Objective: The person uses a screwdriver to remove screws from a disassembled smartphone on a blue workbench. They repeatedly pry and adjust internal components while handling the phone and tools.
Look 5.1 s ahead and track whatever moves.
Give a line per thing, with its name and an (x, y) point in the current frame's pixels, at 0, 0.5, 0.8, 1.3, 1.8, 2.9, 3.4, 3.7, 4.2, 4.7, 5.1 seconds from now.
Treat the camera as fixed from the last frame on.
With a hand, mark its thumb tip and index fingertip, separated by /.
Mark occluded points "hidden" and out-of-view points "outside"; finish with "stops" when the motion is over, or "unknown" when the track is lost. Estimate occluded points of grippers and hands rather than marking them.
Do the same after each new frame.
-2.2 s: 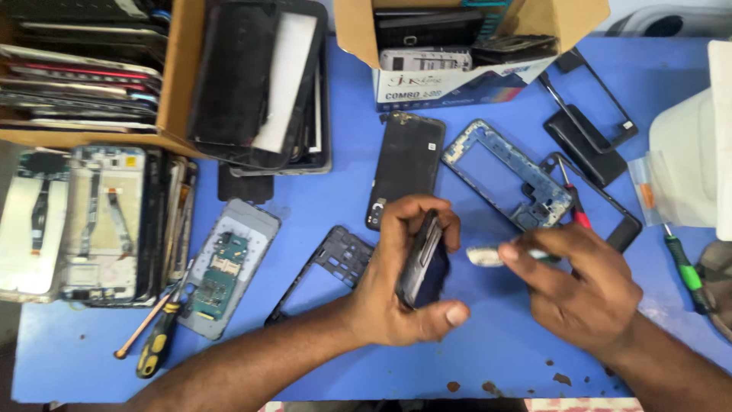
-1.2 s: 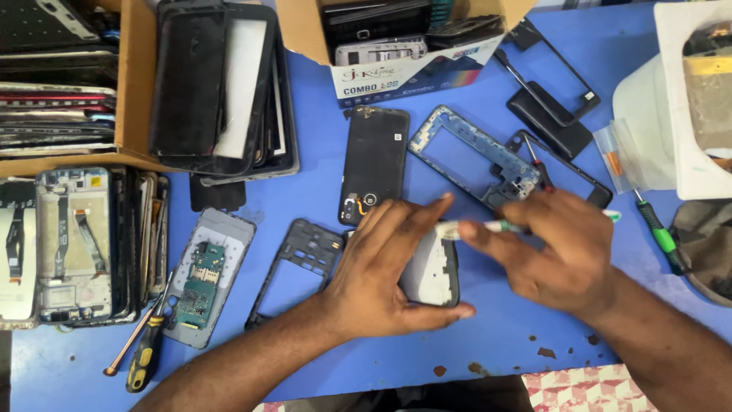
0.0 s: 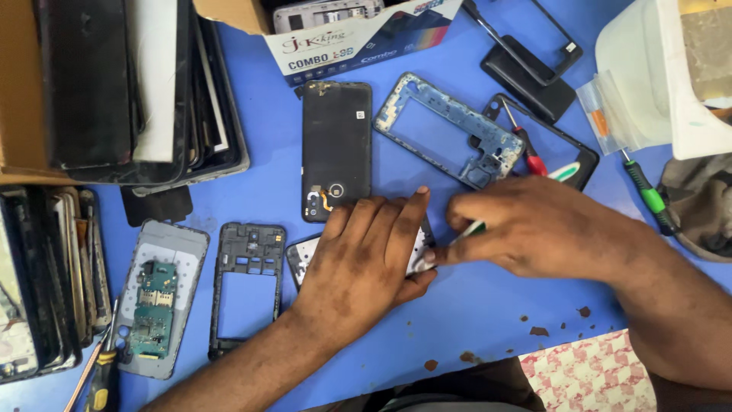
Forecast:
opened smartphone chassis, black and silver: (360, 253) (412, 292) (402, 315) (402, 300) (388, 280) (399, 293) stops
green and white toothbrush: (498, 217) (543, 122) (491, 133) (460, 142) (463, 151) stops
red and black screwdriver: (533, 160) hidden hidden hidden hidden hidden hidden hidden (588, 336) (617, 327) (610, 313)
left hand: (423, 276)/(419, 191) (467, 310)/(438, 245) (437, 262)/(448, 254) (427, 245)/(429, 261) (408, 225)/(395, 222) (407, 260)/(406, 242) (453, 189)/(446, 185) unknown
right hand: (480, 248)/(438, 258) (511, 112)/(491, 75) (489, 132)/(478, 91) (467, 150)/(462, 82) (515, 118)/(519, 91) (437, 132)/(413, 117) unknown

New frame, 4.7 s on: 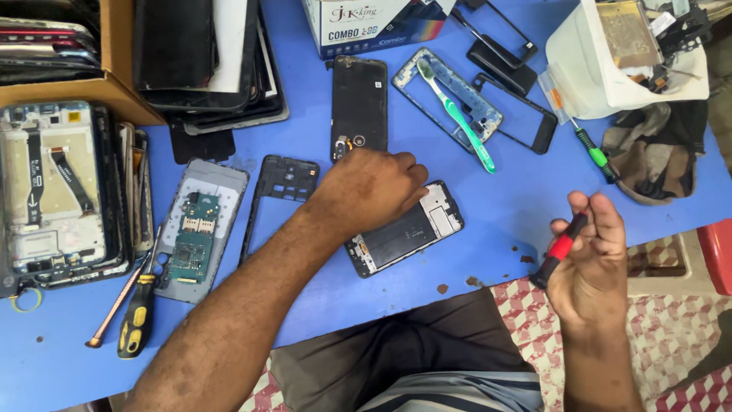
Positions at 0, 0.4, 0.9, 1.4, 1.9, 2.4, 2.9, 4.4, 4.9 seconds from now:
opened smartphone chassis, black and silver: (400, 228) (400, 228) (400, 228) (400, 228) (410, 227) (435, 215) (440, 178) (428, 180) (428, 180)
red and black screwdriver: (560, 246) (555, 228) (597, 252) (593, 250) (546, 226) (561, 204) (551, 185) (504, 197) (501, 202)
left hand: (424, 194)/(406, 184) (433, 198)/(404, 187) (441, 197)/(410, 184) (436, 192)/(411, 182) (422, 274)/(449, 200) (410, 244)/(446, 197) (436, 204)/(433, 138) (428, 244)/(436, 146) (426, 247)/(434, 147)
right hand: (575, 240)/(598, 215) (555, 229)/(604, 174) (595, 242)/(625, 198) (572, 220)/(548, 203) (506, 208)/(503, 191) (525, 200)/(524, 190) (510, 191)/(613, 144) (475, 214)/(533, 170) (472, 215)/(531, 176)

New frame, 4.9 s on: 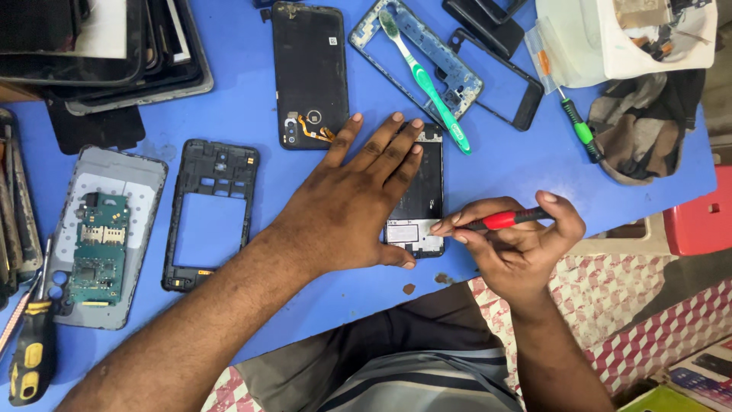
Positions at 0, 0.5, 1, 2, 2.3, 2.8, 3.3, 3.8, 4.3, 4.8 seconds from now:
red and black screwdriver: (498, 221) (499, 219) (502, 217) (501, 235) (496, 244) (499, 249) (498, 244) (491, 245) (499, 233) (497, 228)
right hand: (461, 230)/(537, 197) (464, 228)/(538, 190) (462, 227)/(536, 194) (473, 237)/(539, 220) (466, 241)/(531, 236) (472, 242)/(529, 245) (474, 240)/(530, 237) (461, 240)/(517, 240) (473, 229)/(533, 220) (468, 230)/(527, 213)

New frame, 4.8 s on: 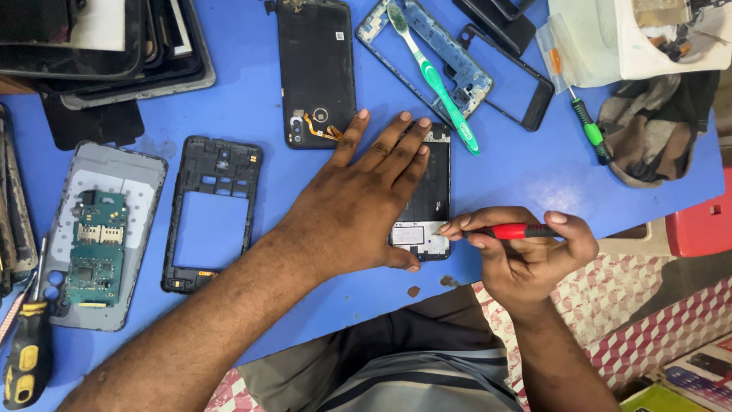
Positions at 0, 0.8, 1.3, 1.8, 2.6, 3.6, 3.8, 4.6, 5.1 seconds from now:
opened smartphone chassis, black and silver: (419, 193) (419, 193) (419, 193) (420, 191) (416, 188) (416, 218) (424, 225) (423, 230) (419, 234)
red and black screwdriver: (508, 231) (509, 220) (514, 210) (513, 213) (526, 207) (544, 196) stops
left hand: (412, 271)/(423, 149) (411, 270)/(423, 149) (412, 269)/(424, 147) (419, 268)/(417, 148) (432, 268)/(409, 145) (449, 278)/(425, 173) (448, 262)/(427, 195) (448, 255)/(435, 197) (445, 253)/(431, 202)
right hand: (477, 231)/(541, 217) (476, 226)/(543, 201) (483, 217)/(548, 185) (484, 216)/(550, 187) (493, 215)/(559, 190) (517, 196)/(588, 170) (513, 197)/(584, 175) (512, 195)/(584, 183) (510, 196)/(577, 177)

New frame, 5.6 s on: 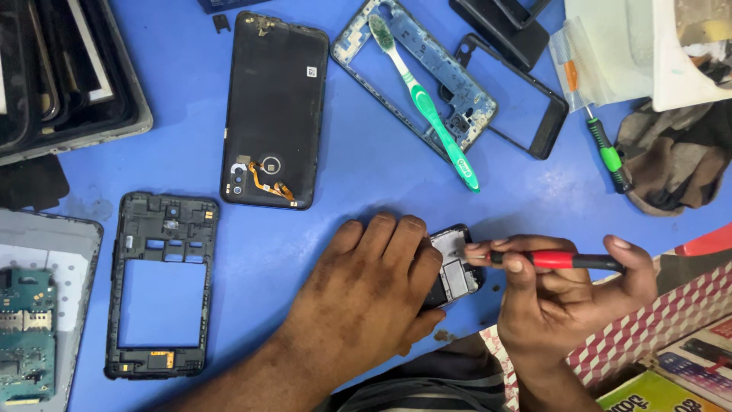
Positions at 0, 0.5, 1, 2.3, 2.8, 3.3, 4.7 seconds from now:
red and black screwdriver: (550, 260) (550, 264) (547, 265) (531, 292) (530, 303) (525, 308) (534, 288)
right hand: (511, 254)/(593, 247) (511, 255)/(598, 246) (510, 255)/(596, 250) (498, 269)/(568, 301) (491, 274)/(534, 275) (488, 285)/(502, 277) (503, 268)/(575, 288)

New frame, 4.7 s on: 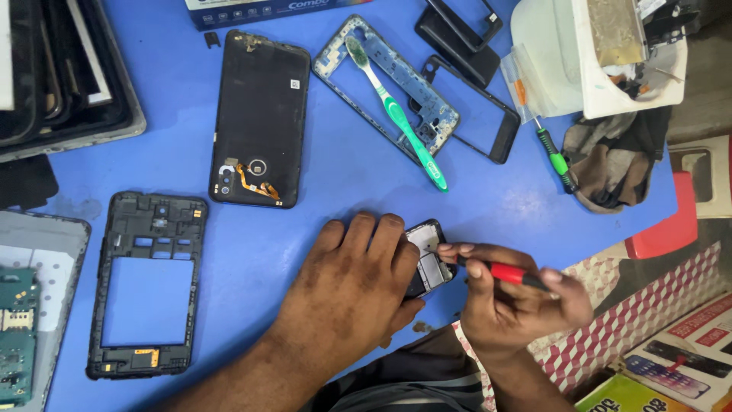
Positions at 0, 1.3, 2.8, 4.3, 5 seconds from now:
right hand: (477, 258)/(538, 268) (478, 256)/(539, 266) (471, 264)/(529, 285) (473, 258)/(529, 278) (473, 259)/(529, 279)

